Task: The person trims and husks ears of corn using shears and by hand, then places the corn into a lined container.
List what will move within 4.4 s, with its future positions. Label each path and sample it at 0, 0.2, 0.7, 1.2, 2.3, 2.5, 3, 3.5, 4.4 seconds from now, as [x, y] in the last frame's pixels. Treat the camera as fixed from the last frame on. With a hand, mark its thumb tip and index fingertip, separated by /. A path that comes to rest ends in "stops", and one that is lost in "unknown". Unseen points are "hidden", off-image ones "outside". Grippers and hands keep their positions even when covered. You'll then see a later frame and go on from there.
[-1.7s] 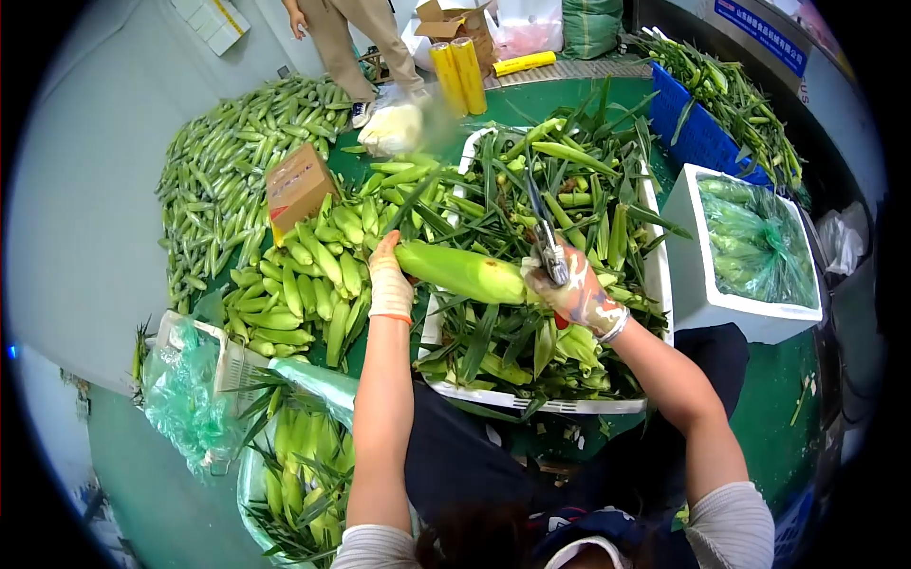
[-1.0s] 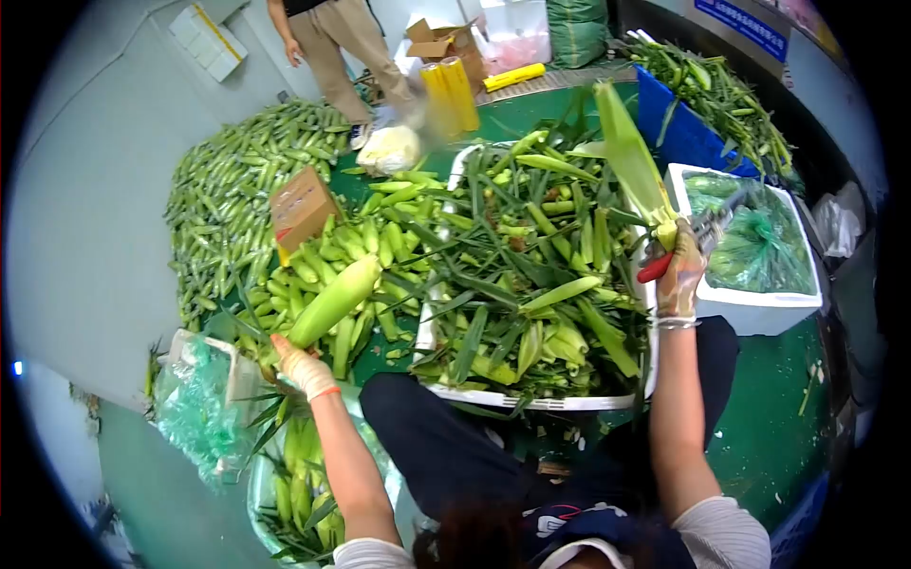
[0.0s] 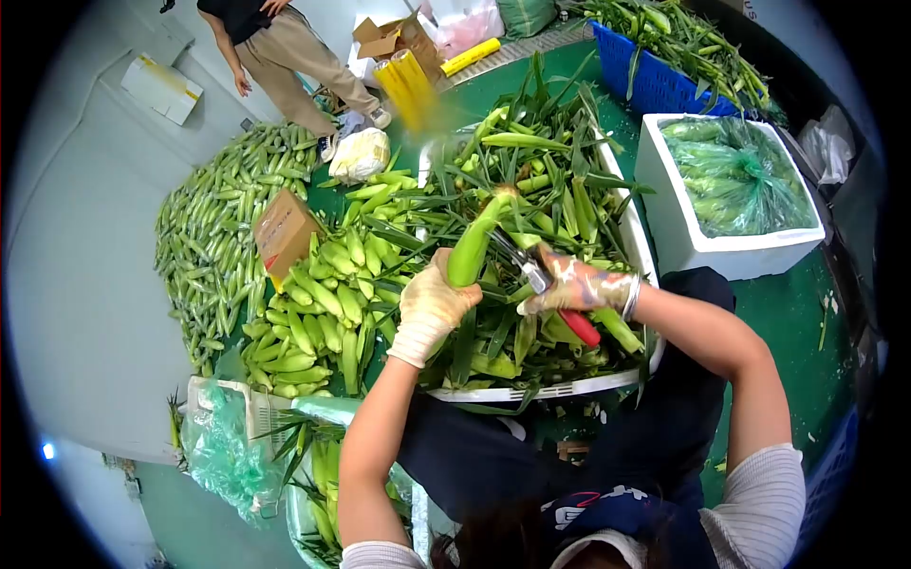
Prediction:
red-handled pruning shears: [538, 277] [538, 265] [507, 253] [550, 285] [458, 382] [420, 342] [536, 288] [541, 260] [538, 250]
ear of corn: [468, 256] [466, 269] [410, 295] hidden hidden hidden hidden hidden hidden
ear of corn: hidden hidden hidden hidden [266, 433] [303, 337] [420, 283] [476, 239] [444, 286]
left hand: [478, 286]/[459, 263] [473, 293]/[459, 266] [409, 293]/[429, 276] [295, 257]/[307, 250] [282, 453]/[266, 430] [312, 367]/[299, 326] [411, 330]/[411, 278] [445, 237]/[443, 232] [465, 289]/[449, 259]
right hand: [523, 312]/[537, 270] [526, 299]/[541, 287] [494, 283]/[496, 278] [537, 308]/[542, 292] [467, 404]/[438, 353] [425, 374]/[420, 318] [522, 318]/[535, 300] [512, 284]/[533, 263] [522, 280]/[538, 276]

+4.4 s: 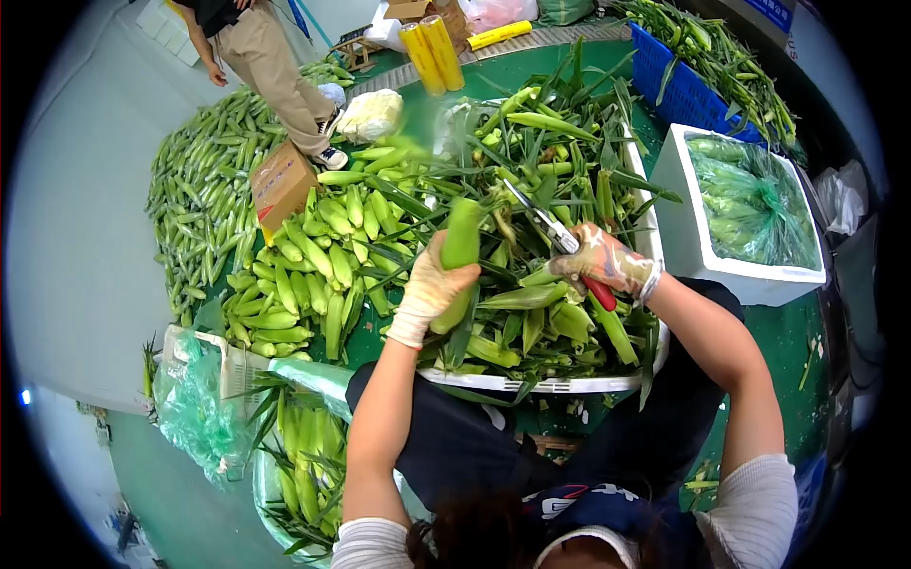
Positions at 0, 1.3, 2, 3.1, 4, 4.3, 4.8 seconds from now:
red-handled pruning shears: [565, 240] [572, 261] [595, 265] [578, 271] [560, 275] [552, 270] [571, 282]
ear of corn: hidden hidden [327, 508] [423, 255] [439, 256] [482, 267] [334, 219]
left hand: [481, 269]/[466, 235] [255, 344]/[261, 341] [344, 526]/[332, 509] [374, 216]/[382, 228] [463, 254]/[434, 230] [483, 289]/[469, 262] [311, 208]/[322, 201]
right hand: [544, 269]/[561, 268] [577, 267]/[569, 236] [591, 282]/[591, 228] [545, 297]/[555, 284] [560, 294]/[582, 258] [544, 301]/[551, 257] [559, 311]/[559, 292]

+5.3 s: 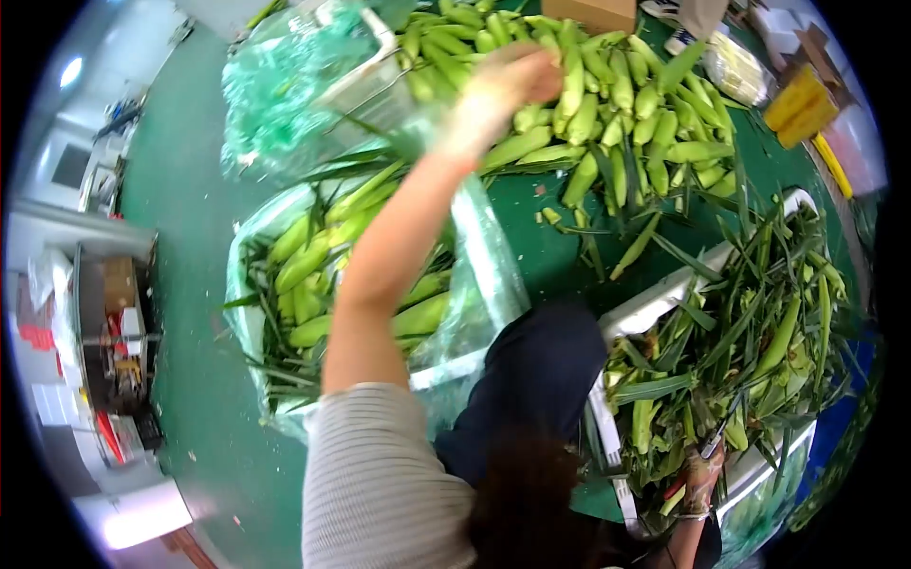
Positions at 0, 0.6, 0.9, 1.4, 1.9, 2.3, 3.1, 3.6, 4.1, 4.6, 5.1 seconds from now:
red-handled pruning shears: [707, 451] [687, 481] [663, 511] [696, 462] [712, 482] [710, 520] [696, 500] [740, 496] [715, 455] [695, 461] [687, 499]
ear of corn: hidden [434, 238] [411, 134] [661, 237] [676, 280] [638, 213] [615, 332] [597, 371] [643, 85] [622, 40] [622, 40]
piece of corn husk: hidden hidden hidden hidden hidden [705, 405] [744, 371] stops
left hand: [541, 66]/[548, 72] [422, 225]/[419, 215] [352, 114]/[362, 100] [703, 294]/[711, 258] [798, 303]/[790, 298] [762, 219]/[753, 250] [716, 470]/[720, 451] [713, 479]/[707, 468] [627, 68]/[631, 71] [399, 192]/[395, 187] [398, 228]/[380, 196]
right hand: [689, 447]/[707, 426] [666, 482]/[689, 465] [637, 508]/[696, 482] [668, 466]/[706, 446] [694, 481]/[718, 471] [699, 511]/[724, 505] [661, 524]/[705, 481] [714, 508]/[713, 500] [698, 461]/[704, 448] [691, 454]/[695, 444] [662, 504]/[686, 488]

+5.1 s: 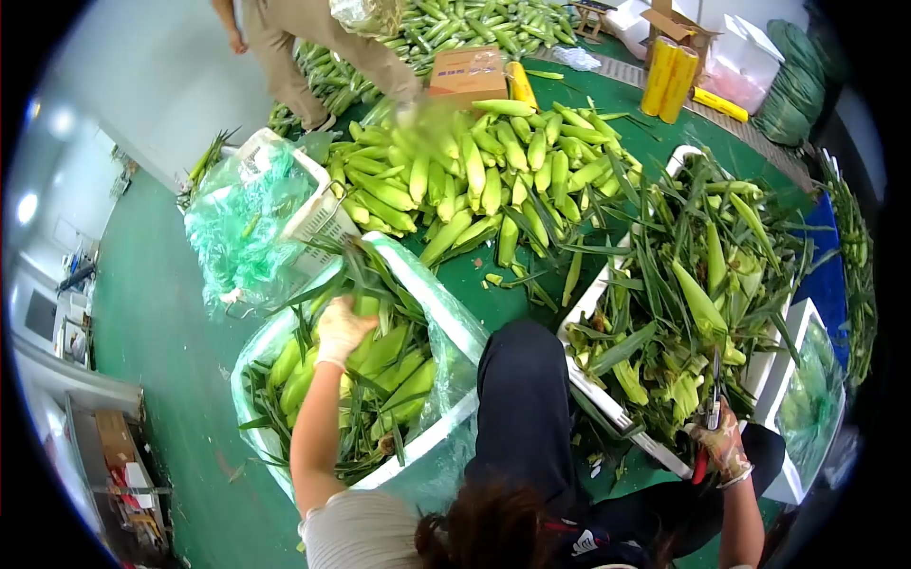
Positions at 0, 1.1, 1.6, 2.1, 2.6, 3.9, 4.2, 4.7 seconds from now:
red-handled pruning shears: [710, 415] [740, 362] [759, 372] [766, 358] [689, 372] [708, 336] [674, 368] [688, 371]
ear of corn: [363, 324] [712, 292] [707, 296] [735, 346] [642, 238] [629, 284] [499, 170] hidden
left hand: [375, 316]/[354, 296] [704, 323]/[710, 278] [720, 317]/[722, 272] [767, 322]/[741, 311] [600, 182]/[615, 192] [616, 230]/[614, 208] [463, 163]/[469, 159] [368, 294]/[362, 293]
right hand: [689, 432]/[703, 409] [730, 372]/[725, 351] [743, 379]/[740, 380] [752, 378]/[749, 357] [672, 391]/[709, 353] [685, 353]/[696, 333] [666, 383]/[682, 356] [673, 378]/[692, 350]

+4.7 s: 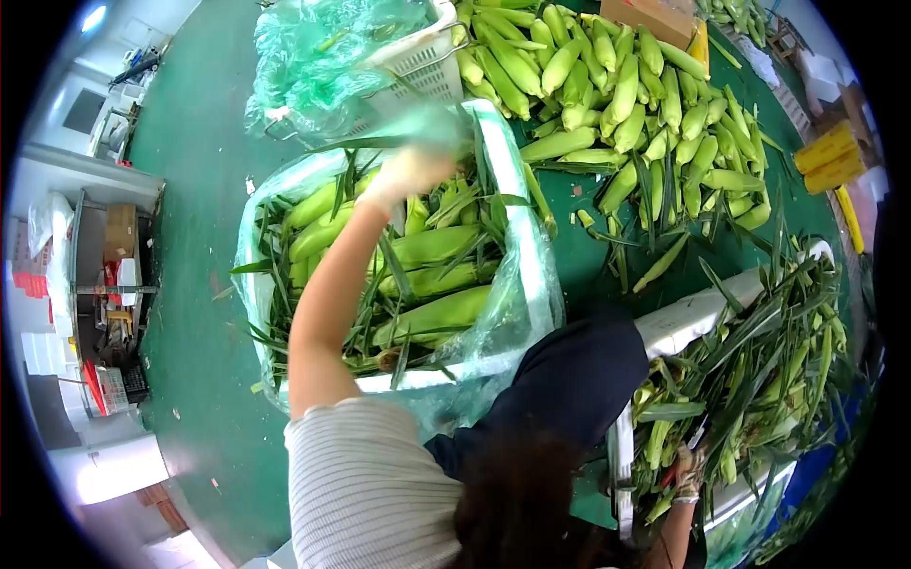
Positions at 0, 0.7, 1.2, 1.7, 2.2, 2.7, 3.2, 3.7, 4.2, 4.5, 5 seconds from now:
red-handled pruning shears: [690, 445] [647, 508] [636, 532] [696, 527] [668, 532] [723, 545] [718, 489] [700, 470] [691, 467] [686, 478] [640, 476]
ear of corn: hidden [459, 296] [741, 295] [759, 461] [753, 459] [715, 505] [719, 454] [706, 144] hidden hidden hidden
ear of corn: [407, 170] [407, 170] [407, 170] [407, 170] [407, 170] [407, 170] [407, 170] [407, 170] [407, 170] [418, 164] [756, 243]
left hand: [450, 175]/[441, 169] [477, 269]/[482, 250] [789, 268]/[777, 204] [777, 456]/[783, 433] [782, 462]/[779, 435] [727, 518]/[719, 499] [722, 479]/[745, 434] [679, 94]/[690, 98] [471, 114]/[464, 113] [420, 158]/[417, 150] [721, 134]/[727, 146]
right hand: [678, 443]/[706, 428] [623, 508]/[688, 477] [611, 537]/[670, 506] [704, 533]/[700, 514] [653, 538]/[681, 522] [698, 556]/[699, 548] [700, 498]/[730, 490] [686, 467]/[690, 459] [684, 463]/[688, 456] [672, 478]/[685, 465] [608, 487]/[656, 454]

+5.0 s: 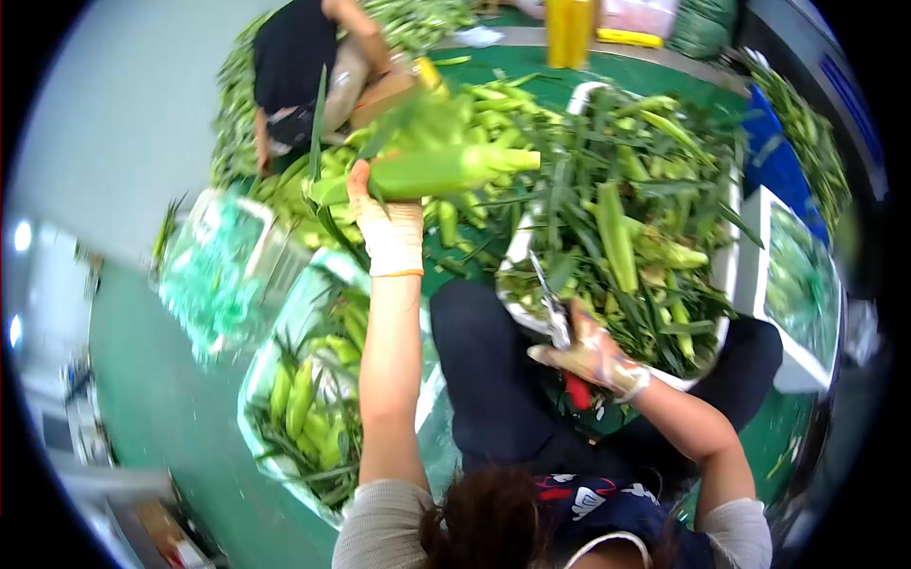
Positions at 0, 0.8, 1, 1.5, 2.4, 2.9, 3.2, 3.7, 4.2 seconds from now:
red-handled pruning shears: [561, 331] [661, 291] [659, 240] [724, 242] [696, 281] [695, 285] [701, 286] [686, 271] [672, 184]
ear of corn: [427, 172] [586, 228] [606, 257] [495, 202] [612, 263] [618, 267] [609, 290] [458, 129] [420, 114]
piece of corn husk: hidden hidden hidden [614, 258] [625, 293] stops
left hand: [357, 166]/[371, 163] [533, 152]/[560, 172] [585, 177]/[612, 203] [424, 145]/[457, 153] [659, 260]/[652, 259] [663, 247]/[656, 257] [657, 274]/[654, 285] [413, 106]/[428, 109] [389, 147]/[404, 149]
right hand: [534, 356]/[564, 313] [635, 303]/[659, 282] [632, 243]/[648, 229] [699, 236]/[703, 237] [689, 315]/[682, 263] [692, 315]/[683, 255] [694, 318]/[673, 278] [669, 294]/[670, 282] [669, 194]/[671, 164]

